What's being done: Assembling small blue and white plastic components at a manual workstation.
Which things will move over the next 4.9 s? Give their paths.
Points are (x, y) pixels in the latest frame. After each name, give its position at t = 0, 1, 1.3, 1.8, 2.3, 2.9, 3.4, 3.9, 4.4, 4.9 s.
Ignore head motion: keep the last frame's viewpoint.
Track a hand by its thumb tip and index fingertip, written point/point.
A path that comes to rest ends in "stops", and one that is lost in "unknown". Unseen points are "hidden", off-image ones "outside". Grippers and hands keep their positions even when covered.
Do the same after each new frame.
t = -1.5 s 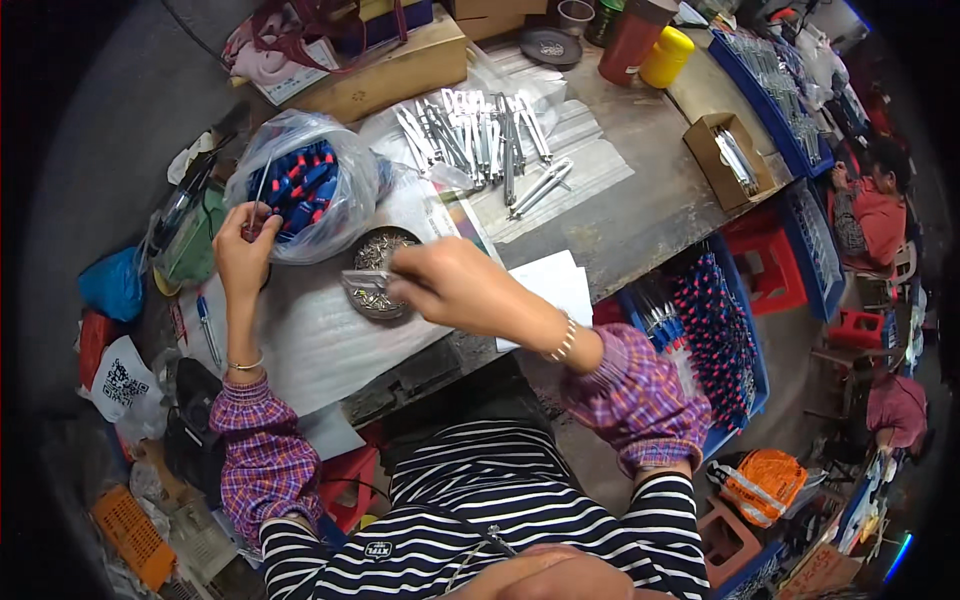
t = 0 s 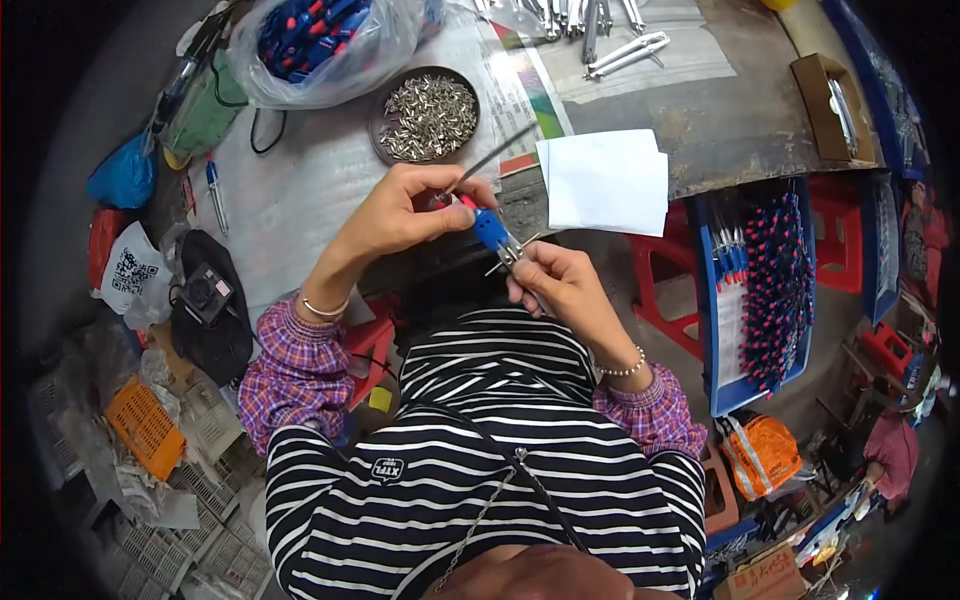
screwdriver with dark red handle: (480, 165) (466, 252) (473, 277) (506, 268) (506, 274) (494, 265) (493, 264) (490, 266) (489, 269) (403, 187)
metal compass body with cross rod: (516, 264) (508, 279) (506, 301) (523, 291) (517, 293) (519, 291) (518, 293) (515, 295) (516, 295) (533, 284)
blue plastic compass head with red tip: (487, 226) (481, 259) (479, 283) (499, 272) (493, 282) (495, 274) (493, 276) (491, 278) (490, 280) (511, 255)
left hand: (471, 213)/(482, 204) (468, 270)/(483, 238) (472, 296)/(488, 267) (490, 290)/(505, 259) (485, 298)/(500, 270) (481, 290)/(497, 261) (481, 293)/(496, 260) (482, 293)/(495, 263) (480, 295)/(494, 265) (441, 195)/(458, 158)
right hand: (516, 265)/(512, 279) (508, 283)/(499, 302) (500, 302)/(494, 320) (518, 292)/(511, 307) (512, 298)/(517, 318) (517, 298)/(520, 316) (517, 299)/(518, 316) (511, 300)/(515, 319) (516, 302)/(513, 318) (530, 287)/(524, 302)

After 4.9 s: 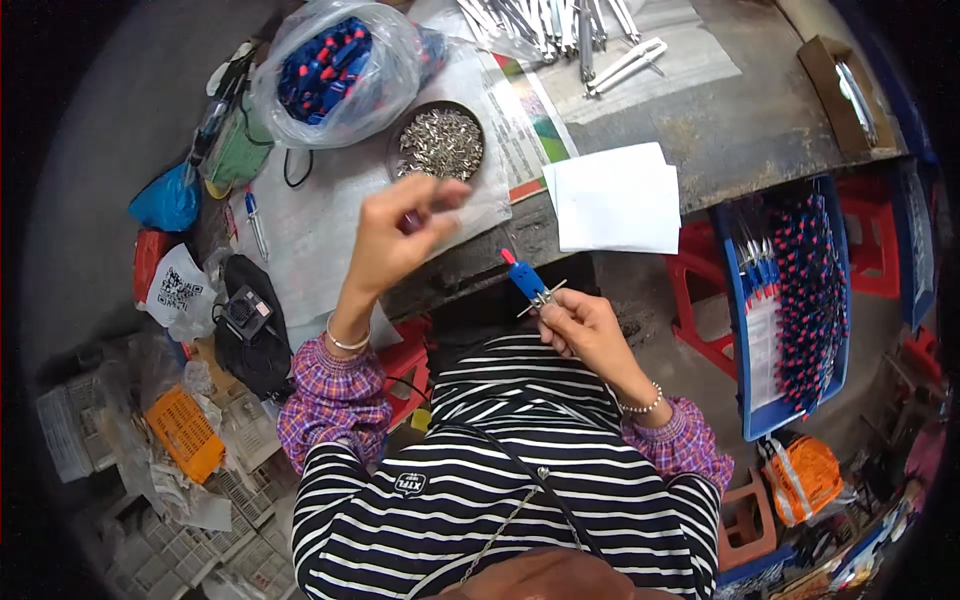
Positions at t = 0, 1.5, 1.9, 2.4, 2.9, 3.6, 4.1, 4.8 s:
screwdriver with dark red handle: (413, 217) (381, 163) (472, 232) (498, 261) (521, 269) (437, 139) (371, 146) (481, 235)
metal compass body with cross rod: (547, 306) (542, 327) (552, 332) (554, 330) (549, 324) (556, 332) (557, 333) (554, 325)
left hand: (450, 223)/(461, 187) (424, 200)/(429, 185) (494, 283)/(504, 273) (520, 291)/(520, 279) (515, 293)/(513, 285) (428, 168)/(421, 156) (418, 178)/(413, 179) (506, 279)/(511, 274)
right hand: (544, 308)/(540, 323) (536, 323)/(532, 338) (544, 323)/(536, 334) stops

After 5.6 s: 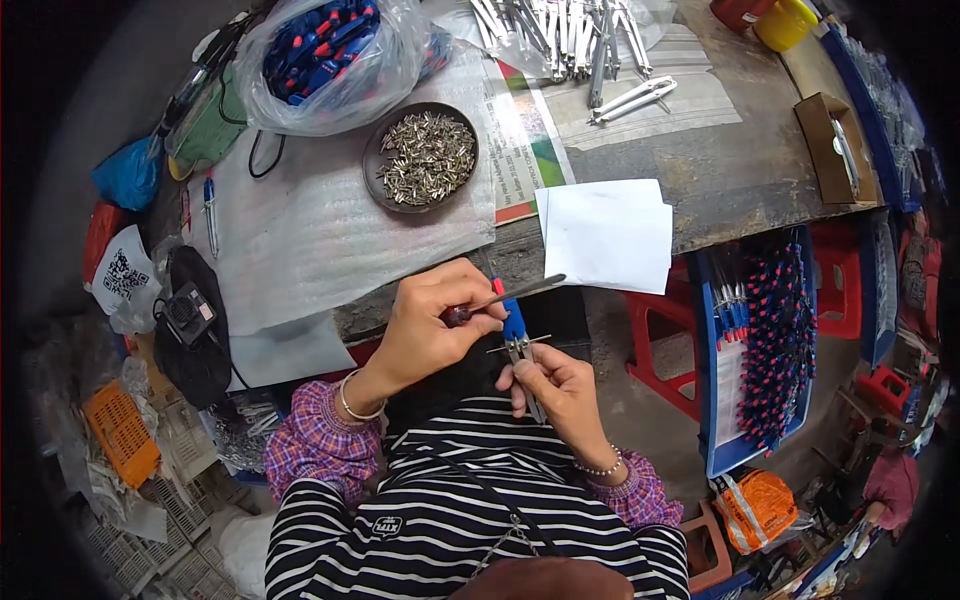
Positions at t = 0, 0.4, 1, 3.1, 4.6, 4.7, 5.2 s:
screwdriver with dark red handle: (501, 298) (506, 288) (514, 261) (522, 230) (191, 184) (191, 169) (186, 127)
metal compass body with cross rod: (525, 366) (525, 363) (530, 364) (571, 325) (190, 227) stops
blue plastic compass head with red tip: (511, 318) (517, 320) (524, 321) (563, 288) (191, 193) stops
left hand: (493, 324)/(497, 311) (502, 325)/(502, 314) (512, 328)/(513, 283) (549, 277)/(550, 229) (202, 193)/(202, 193) (200, 190)/(201, 191) (210, 126)/(222, 117)
right hand: (518, 365)/(505, 367) (523, 366)/(511, 378) (530, 366)/(517, 378) (559, 325)/(544, 336) (507, 337)/(497, 322) (510, 339)/(500, 324) (640, 298)/(634, 287)

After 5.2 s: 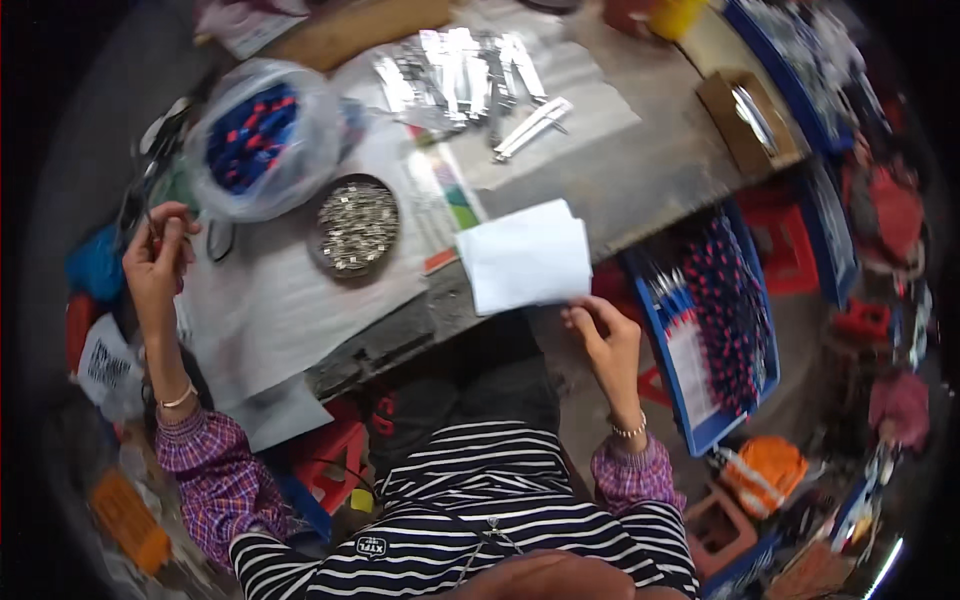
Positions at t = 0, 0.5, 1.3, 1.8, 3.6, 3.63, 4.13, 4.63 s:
screwdriver with dark red handle: (151, 222) (320, 161) (348, 167) (347, 206) (501, 286) (500, 285) (485, 286) (503, 297)
metal compass body with cross rod: (533, 129) (533, 129) (533, 129) (540, 154) (522, 359) (519, 361) (493, 374) (512, 368)
left hand: (173, 220)/(181, 210) (317, 192)/(328, 176) (337, 198)/(349, 189) (359, 232)/(371, 227) (505, 339)/(508, 319) (503, 337)/(507, 317) (493, 344)/(493, 332) (501, 351)/(504, 333)
right hand: (576, 312)/(569, 303) (568, 288)/(561, 282) (572, 133)/(566, 109) (567, 149)/(566, 133) (509, 372)/(492, 354) (508, 374)/(491, 359) (486, 396)/(477, 375) (502, 383)/(492, 369)

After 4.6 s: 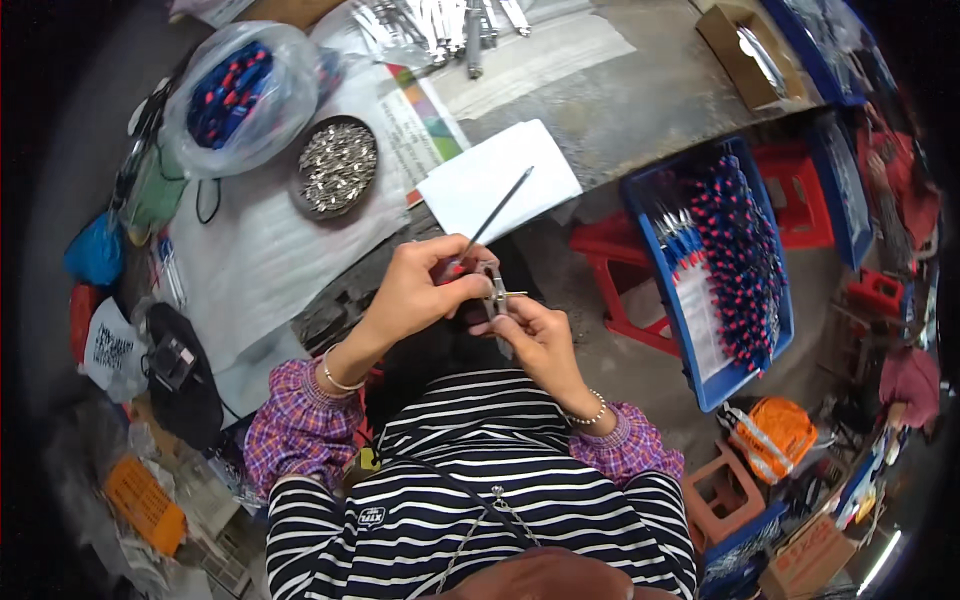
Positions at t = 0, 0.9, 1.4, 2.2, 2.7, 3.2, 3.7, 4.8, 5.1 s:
screwdriver with dark red handle: (485, 226) (468, 239) (457, 230) (464, 243) (470, 244) (487, 245) (479, 237) (456, 243) (452, 238)
metal compass body with cross rod: (498, 303) (497, 292) (482, 300) (482, 299) (481, 297) (504, 280) (495, 284) (483, 297) (481, 297)
left hand: (484, 285)/(488, 265) (480, 297)/(484, 267) (474, 288)/(471, 275) (472, 292)/(466, 285) (479, 301)/(472, 281) (495, 298)/(481, 279) (487, 296)/(481, 276) (470, 298)/(472, 274) (471, 295)/(469, 271)
right hand: (490, 321)/(480, 307) (494, 312)/(493, 297) (474, 326)/(466, 307) (478, 325)/(473, 304) (475, 320)/(470, 303) (514, 300)/(510, 290) (500, 295)/(500, 290) (476, 325)/(468, 310) (473, 325)/(467, 308)

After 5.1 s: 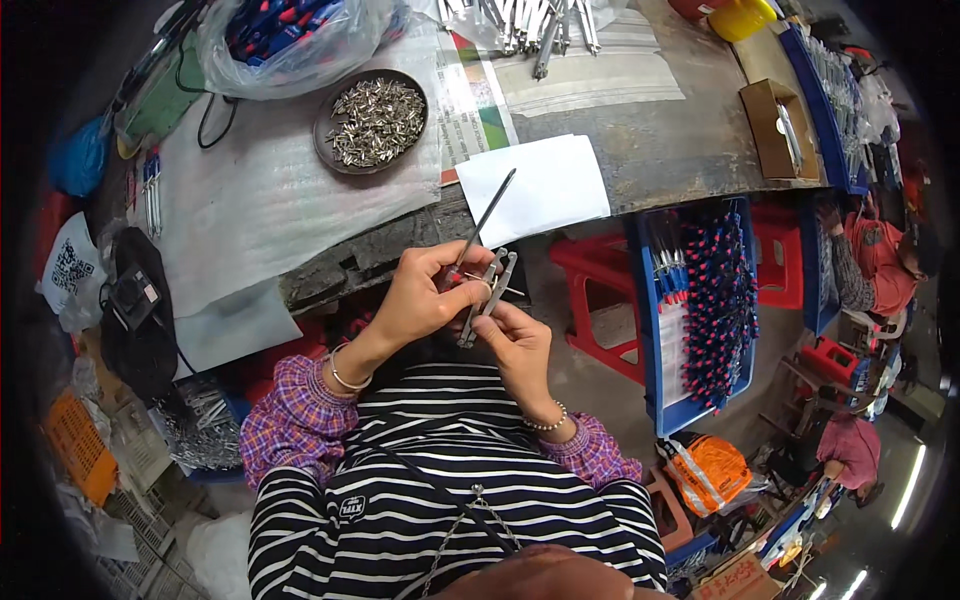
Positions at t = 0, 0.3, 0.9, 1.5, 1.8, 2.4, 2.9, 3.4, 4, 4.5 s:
screwdriver with dark red handle: (478, 228) (478, 226) (499, 224) (501, 232) (494, 238) (493, 231) (494, 231) (506, 217) (461, 144) (456, 165)
metal compass body with cross rod: (490, 294) (490, 293) (507, 290) (493, 296) (487, 295) (488, 298) (487, 298) (520, 288) (521, 245) (510, 244)
left hand: (484, 290)/(486, 265) (486, 289)/(490, 262) (502, 285)/(505, 263) (500, 299)/(491, 276) (493, 299)/(485, 285) (496, 293)/(483, 281) (495, 296)/(475, 280) (488, 278)/(497, 251) (494, 188)/(495, 178) (507, 208)/(512, 193)
right hand: (476, 319)/(471, 301) (479, 313)/(468, 301) (496, 306)/(482, 294) (485, 312)/(473, 303) (480, 313)/(469, 307) (480, 315)/(467, 310) (481, 314)/(467, 307) (515, 299)/(499, 295) (531, 269)/(538, 261) (521, 272)/(530, 273)

